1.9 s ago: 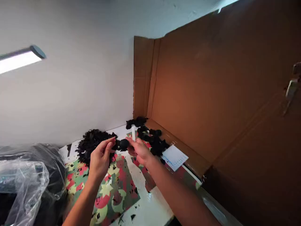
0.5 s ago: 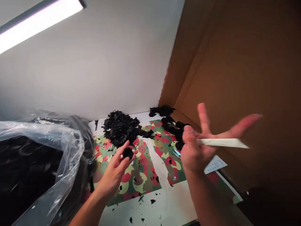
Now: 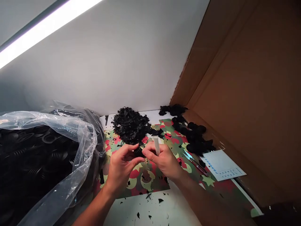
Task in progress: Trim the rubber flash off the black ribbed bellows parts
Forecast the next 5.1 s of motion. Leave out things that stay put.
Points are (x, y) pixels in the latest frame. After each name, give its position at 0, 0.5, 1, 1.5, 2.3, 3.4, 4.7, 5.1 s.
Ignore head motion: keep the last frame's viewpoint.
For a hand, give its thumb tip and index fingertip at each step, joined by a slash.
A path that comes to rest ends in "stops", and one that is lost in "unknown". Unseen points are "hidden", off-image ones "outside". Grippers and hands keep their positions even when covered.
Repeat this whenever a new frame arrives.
white stick trimming tool: (157, 146) (162, 141) (156, 149) (157, 146) (160, 144) (183, 120) (169, 155) (163, 166)
cluster of black rubber bellows: hidden hidden hidden hidden hidden (190, 134) (141, 160) (142, 162)
left hand: (144, 158)/(139, 149) (144, 158)/(140, 150) (144, 158)/(138, 144) (143, 156)/(138, 147) (139, 153)/(137, 149) (141, 157)/(147, 155) (142, 150)/(134, 146) (143, 152)/(135, 150)
right hand: (141, 151)/(146, 160) (146, 148)/(153, 160) (138, 153)/(142, 159) (140, 149)/(147, 160) (142, 149)/(151, 161) (184, 124)/(183, 122) (149, 145)/(148, 148) (146, 154)/(144, 157)

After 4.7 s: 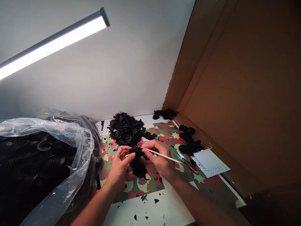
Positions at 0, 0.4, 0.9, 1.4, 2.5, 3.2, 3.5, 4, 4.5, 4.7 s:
white stick trimming tool: (162, 156) (158, 167) (157, 169) (168, 152) (159, 170) (168, 151) (167, 159) (164, 161) (162, 167) (162, 167)
left hand: (138, 152)/(131, 150) (139, 155)/(132, 153) (140, 156)/(132, 154) (133, 154)/(126, 148) (136, 157)/(136, 154) (129, 148)/(125, 160) (133, 151)/(122, 140) (134, 156)/(134, 142) (132, 149)/(121, 139) (134, 151)/(126, 141)
right hand: (144, 148)/(143, 150) (142, 156)/(140, 159) (141, 156)/(137, 157) (152, 149)/(158, 153) (142, 154)/(137, 155) (145, 147)/(150, 154) (144, 154)/(147, 160) (141, 150)/(145, 159) (142, 152)/(141, 156) (140, 154)/(140, 160)

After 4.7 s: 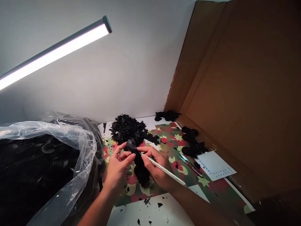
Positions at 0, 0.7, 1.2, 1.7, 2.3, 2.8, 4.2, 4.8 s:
white stick trimming tool: (165, 169) (164, 170) (167, 156) (173, 152) (171, 163) (158, 177) (162, 160) (165, 152)
left hand: (136, 153)/(128, 143) (138, 154)/(128, 144) (135, 153)/(128, 142) (132, 149)/(133, 149) (137, 154)/(132, 146) (137, 155)/(134, 148) (134, 151)/(127, 146) (133, 150)/(128, 147)
right hand: (143, 156)/(142, 162) (143, 157)/(144, 163) (146, 147)/(147, 152) (150, 144)/(153, 152) (146, 150)/(150, 158) (142, 157)/(139, 162) (147, 150)/(146, 154) (155, 142)/(149, 145)

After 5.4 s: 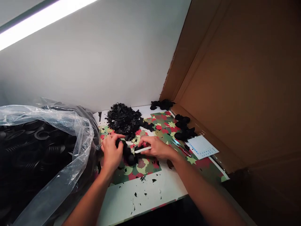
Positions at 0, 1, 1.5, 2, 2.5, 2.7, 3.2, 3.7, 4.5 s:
white stick trimming tool: (142, 149) (160, 151) (154, 161) (161, 135) (149, 143) (139, 153) (134, 147) (134, 153) (150, 130)
cluster of black rubber bellows: (129, 155) (132, 143) (131, 144) (138, 139) (135, 140) (132, 143) (131, 143) (132, 142) (146, 140)
black ribbed rubber bellows: (118, 143) (109, 149) stops
left hand: (122, 139)/(124, 137) (135, 144)/(135, 137) (134, 146)/(135, 141) (134, 143)/(130, 138) (136, 143)/(133, 137) (137, 146)/(137, 139) (140, 145)/(136, 143) (140, 143)/(135, 144) (142, 146)/(137, 140)
right hand: (141, 151)/(139, 149) (140, 144)/(142, 147) (138, 146)/(134, 150) (152, 134)/(154, 137) (135, 138)/(135, 139) (134, 140)/(135, 145) (138, 140)/(135, 144) (139, 138)/(138, 143) (142, 131)/(144, 135)

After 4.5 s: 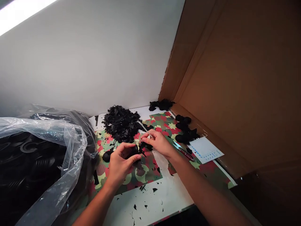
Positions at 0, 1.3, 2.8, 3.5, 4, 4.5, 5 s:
white stick trimming tool: (149, 135) (137, 144) (152, 129) (143, 135) (145, 132) (151, 132) (179, 144)
cluster of black rubber bellows: (143, 148) (138, 157) stops
left hand: (140, 154)/(134, 148) (136, 150)/(128, 144) (135, 150)/(131, 146) (138, 148)/(136, 150) (136, 151)/(132, 146) (133, 147)/(130, 144) (128, 148)/(130, 150)
right hand: (140, 137)/(143, 141) (130, 145)/(133, 151) (135, 141)/(139, 139) (143, 144)/(142, 147) (145, 136)/(149, 138) (134, 140)/(138, 152) (159, 134)/(140, 141)

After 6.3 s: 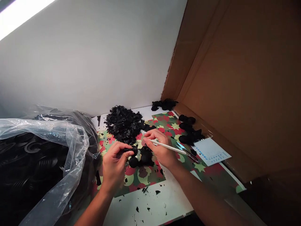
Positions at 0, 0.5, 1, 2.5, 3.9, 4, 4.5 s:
white stick trimming tool: (169, 148) (164, 152) (159, 178) (171, 169) (171, 150) (167, 155) (164, 167)
left hand: (130, 149)/(132, 151) (131, 150)/(126, 137) (135, 150)/(130, 140) (132, 152)/(130, 146) (134, 152)/(134, 156) stops
right hand: (146, 137)/(148, 144) (144, 135)/(137, 145) (135, 151)/(133, 155) (138, 147)/(146, 164) (148, 139)/(140, 140) (141, 150)/(140, 147) (139, 157)/(139, 161)

